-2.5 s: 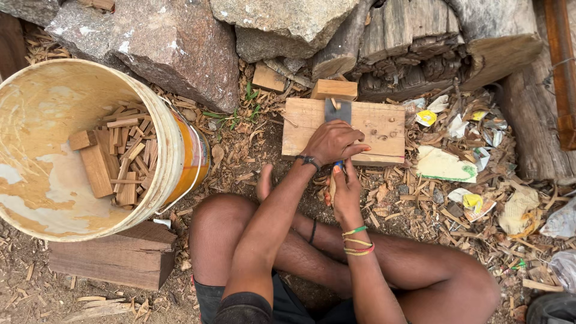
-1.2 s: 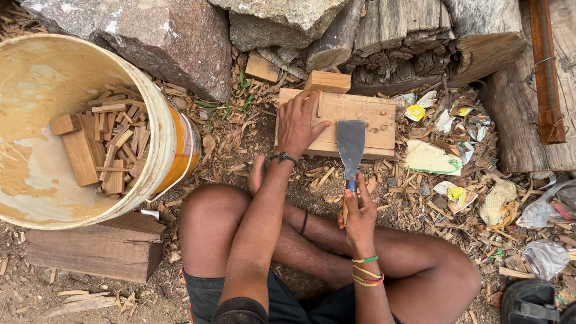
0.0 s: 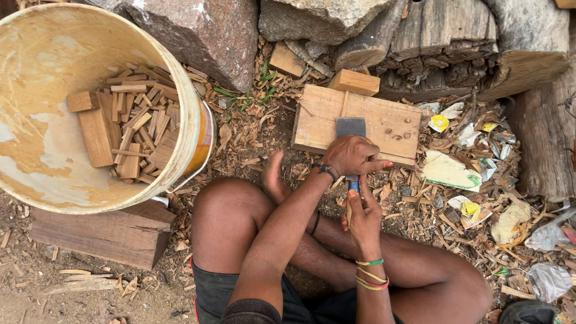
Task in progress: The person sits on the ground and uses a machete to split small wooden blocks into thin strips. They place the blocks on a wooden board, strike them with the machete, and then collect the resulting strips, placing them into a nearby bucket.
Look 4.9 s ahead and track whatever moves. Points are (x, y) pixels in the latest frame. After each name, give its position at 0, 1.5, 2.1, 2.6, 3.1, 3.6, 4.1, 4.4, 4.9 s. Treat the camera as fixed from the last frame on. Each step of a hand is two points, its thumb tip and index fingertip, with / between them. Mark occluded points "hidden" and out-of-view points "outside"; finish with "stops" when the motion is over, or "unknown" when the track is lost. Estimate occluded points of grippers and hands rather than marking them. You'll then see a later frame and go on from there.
wide metal chisel with blue-collared wooden handle: (353, 169) (366, 175) (354, 171) (352, 169) (349, 168) (349, 167) (349, 169) (349, 167) (352, 157)
left hand: (389, 166)/(367, 161) (403, 176)/(383, 173) (391, 163)/(373, 164) (389, 158)/(370, 162) (388, 156)/(367, 160) (388, 153)/(366, 158) (388, 154)/(364, 156) (388, 152)/(365, 154) (394, 146)/(369, 147)
right hand: (350, 193)/(361, 175) (367, 195)/(375, 179) (356, 195)/(365, 178) (355, 193)/(363, 174) (347, 192)/(358, 174) (345, 192)/(358, 174) (343, 191)/(358, 172) (343, 188)/(358, 169) (347, 181)/(361, 163)

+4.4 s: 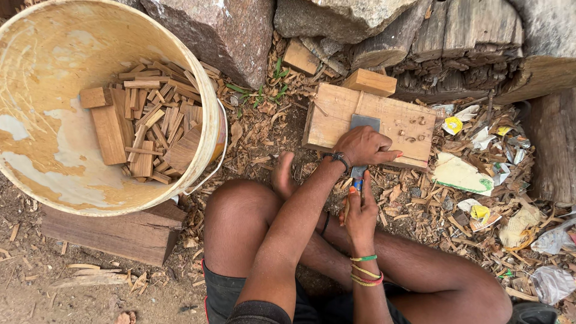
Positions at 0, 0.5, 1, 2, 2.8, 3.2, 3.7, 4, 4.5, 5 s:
wide metal chisel with blue-collared wooden handle: (358, 168) (362, 159) (362, 148) (385, 178) (365, 179) (361, 176) (360, 174) (359, 173) (355, 168) (355, 161)
left hand: (400, 155)/(375, 156) (405, 149)/(379, 149) (404, 139)/(381, 137) (350, 131)/(345, 113) (403, 180)/(405, 155) (398, 174)/(382, 168) (396, 170)/(379, 165) (395, 161)/(374, 162) (391, 162)/(367, 161) (394, 160)/(368, 155)
right hand: (352, 190)/(367, 171) (356, 183)/(371, 165) (355, 171)/(369, 154) (376, 202)/(391, 186) (364, 203)/(374, 185) (362, 201)/(369, 183) (362, 198)/(369, 180) (360, 195)/(368, 178) (352, 192)/(363, 174) (351, 186)/(362, 168)

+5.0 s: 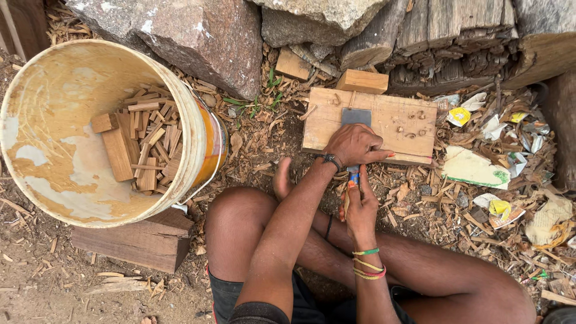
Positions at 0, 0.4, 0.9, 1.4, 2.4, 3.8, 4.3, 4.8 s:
wide metal chisel with blue-collared wooden handle: (354, 160) (357, 150) (372, 158) (380, 180) (370, 174) (362, 147) (407, 178) (385, 176)
left hand: (392, 156)/(367, 153) (397, 149)/(368, 145) (412, 160)/(393, 153) (417, 180)/(398, 176) (407, 164)/(388, 164) (396, 134)/(378, 136) (349, 134)/(342, 111) (353, 127)/(341, 110)
right hand: (352, 186)/(363, 167) (353, 174)/(364, 156) (373, 176)/(374, 161) (383, 202)/(390, 182) (373, 195)/(380, 177) (360, 168)/(369, 151) (399, 200)/(414, 183) (380, 200)/(395, 181)

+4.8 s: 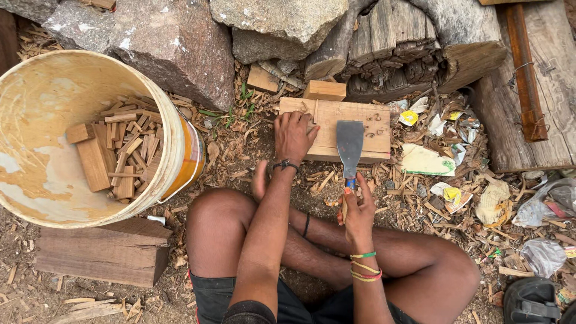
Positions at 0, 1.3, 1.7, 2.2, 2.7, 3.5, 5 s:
wide metal chisel with blue-collared wooden handle: (349, 169) (329, 166) (329, 161) (329, 145) (405, 182) (453, 201) (368, 186)
thin wooden strip: (316, 111) (320, 114) (320, 114) (320, 114) (320, 114) (380, 106) hidden
left hand: (319, 130)/(308, 116) (362, 157)/(343, 159) (363, 154)/(341, 157) (364, 136)/(343, 137) (338, 144)/(322, 124) (397, 125)/(389, 120) (135, 206)/(115, 203)
right hand: (347, 190)/(358, 173) (328, 186)/(337, 171) (328, 181)/(338, 167) (326, 162)/(336, 147) (393, 199)/(409, 188) (440, 222)/(450, 210) (361, 211)/(377, 190)

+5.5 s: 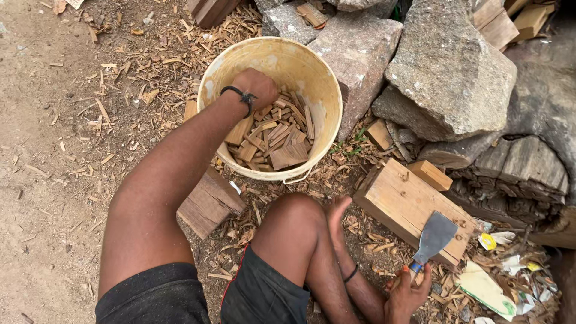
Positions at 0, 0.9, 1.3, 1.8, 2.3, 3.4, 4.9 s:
wide metal chisel with blue-collared wooden handle: (423, 254) (424, 253) (422, 258) (416, 268) (423, 257) (416, 250) (417, 247)
pale rectangular wooden stick: hidden hidden (269, 96) (368, 187) hidden (432, 193) (429, 190)
left hand: (265, 96)/(260, 96) (259, 97)/(255, 94) (263, 104)/(258, 91) (357, 197)/(353, 182) (418, 217)/(412, 208) (422, 211)/(426, 186) (419, 207)/(425, 188)
right hand: (404, 269)/(428, 264) (405, 268)/(428, 264) (403, 272)/(427, 268) (397, 279)/(420, 273) (404, 267)/(425, 264) (399, 261)/(419, 259) (400, 259)/(419, 257)

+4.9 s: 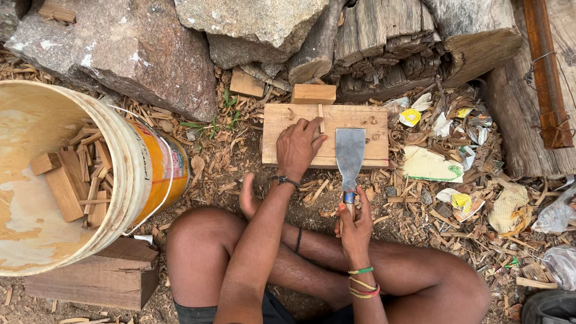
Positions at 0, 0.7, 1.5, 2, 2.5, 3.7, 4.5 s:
wide metal chisel with blue-collared wooden handle: (349, 180) (357, 184) (345, 181) (344, 181) (345, 182) (331, 173) (331, 156)
left hand: (326, 139)/(318, 118) (340, 142)/(322, 105) (382, 181)/(363, 176) (380, 178)/(364, 175) (380, 178)/(363, 176) (369, 169)/(348, 165) (366, 149)/(356, 142)
right hand: (340, 205)/(358, 186) (355, 209)/(368, 189) (352, 207)/(356, 190) (350, 206)/(354, 189) (351, 208)/(355, 190) (328, 198)/(339, 178) (330, 173)/(333, 160)

